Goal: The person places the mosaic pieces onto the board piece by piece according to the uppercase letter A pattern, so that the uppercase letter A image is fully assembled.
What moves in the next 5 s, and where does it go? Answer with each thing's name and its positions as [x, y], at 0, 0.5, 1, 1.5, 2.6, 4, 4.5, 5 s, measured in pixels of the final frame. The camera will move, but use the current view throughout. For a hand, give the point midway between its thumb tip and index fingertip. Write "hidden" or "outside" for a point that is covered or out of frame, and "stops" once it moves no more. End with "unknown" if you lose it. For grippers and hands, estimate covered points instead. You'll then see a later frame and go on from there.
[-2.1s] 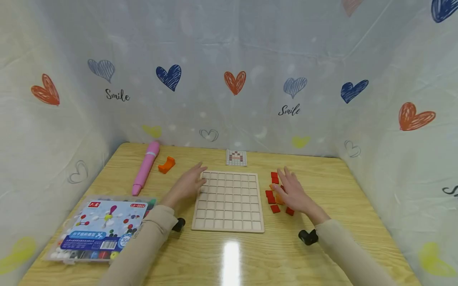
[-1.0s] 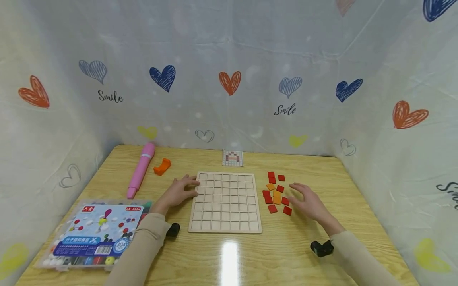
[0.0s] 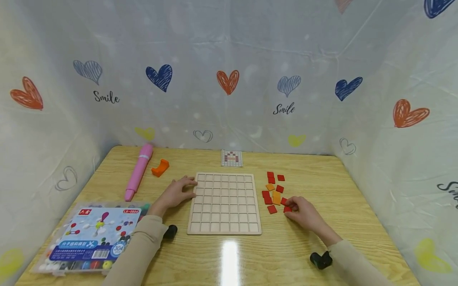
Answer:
red square mosaic tile: [287, 209] [285, 206] [263, 188] [243, 177] [228, 178] stops
right hand: [284, 211] [281, 207] [260, 188] [241, 177] [226, 178] [226, 176] [255, 192] [292, 207]

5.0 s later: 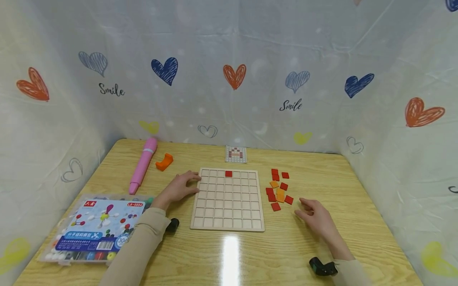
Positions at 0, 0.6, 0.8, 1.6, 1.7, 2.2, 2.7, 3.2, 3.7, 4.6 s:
red square mosaic tile: [289, 199] [289, 199] [289, 199] [288, 201] [288, 202] [287, 197] [270, 186] [246, 183] [228, 181] [219, 180]
right hand: [296, 205] [292, 201] [290, 201] [287, 204] [288, 204] [287, 199] [270, 188] [246, 184] [227, 181] [220, 180]

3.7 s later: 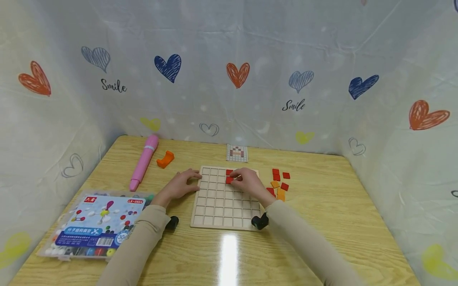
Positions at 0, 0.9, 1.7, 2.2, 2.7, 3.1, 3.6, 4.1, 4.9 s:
red square mosaic tile: [276, 207] [276, 207] [276, 207] [276, 207] [276, 207] [276, 207] [275, 208] [276, 208] [274, 198]
right hand: [228, 180] [221, 179] [226, 179] [253, 192] [288, 195] [278, 207] [277, 209] [277, 211] [273, 199]

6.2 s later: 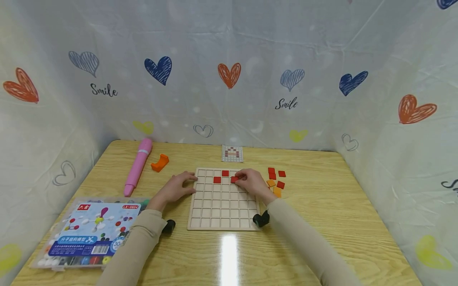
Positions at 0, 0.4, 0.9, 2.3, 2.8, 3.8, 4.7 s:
red square mosaic tile: [281, 185] [281, 185] [281, 185] [281, 185] [281, 185] [284, 184] [263, 185]
right hand: [233, 180] [232, 181] [232, 180] [279, 187] [287, 183] [282, 184] [260, 184]

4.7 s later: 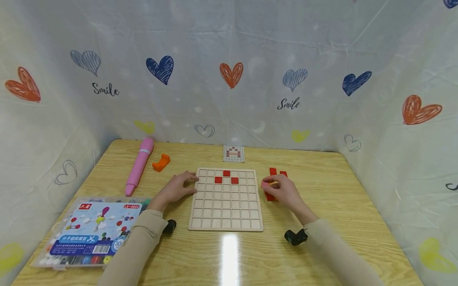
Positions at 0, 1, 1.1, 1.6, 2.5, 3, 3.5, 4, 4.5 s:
red square mosaic tile: [265, 185] [215, 189] [212, 187] stops
right hand: [262, 185] [214, 189] [211, 187] [209, 186] [208, 186] [229, 187] [284, 178] [288, 175] [283, 174]

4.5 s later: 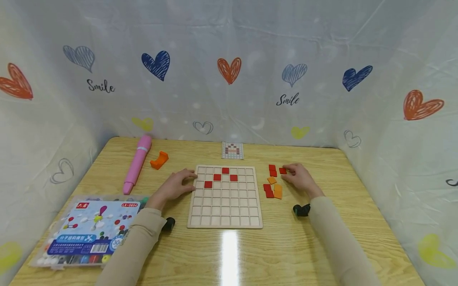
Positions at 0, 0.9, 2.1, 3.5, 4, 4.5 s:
red square mosaic tile: [283, 171] [283, 173] [229, 186] [206, 193] stops
right hand: [282, 171] [279, 174] [227, 187] [206, 194] stops

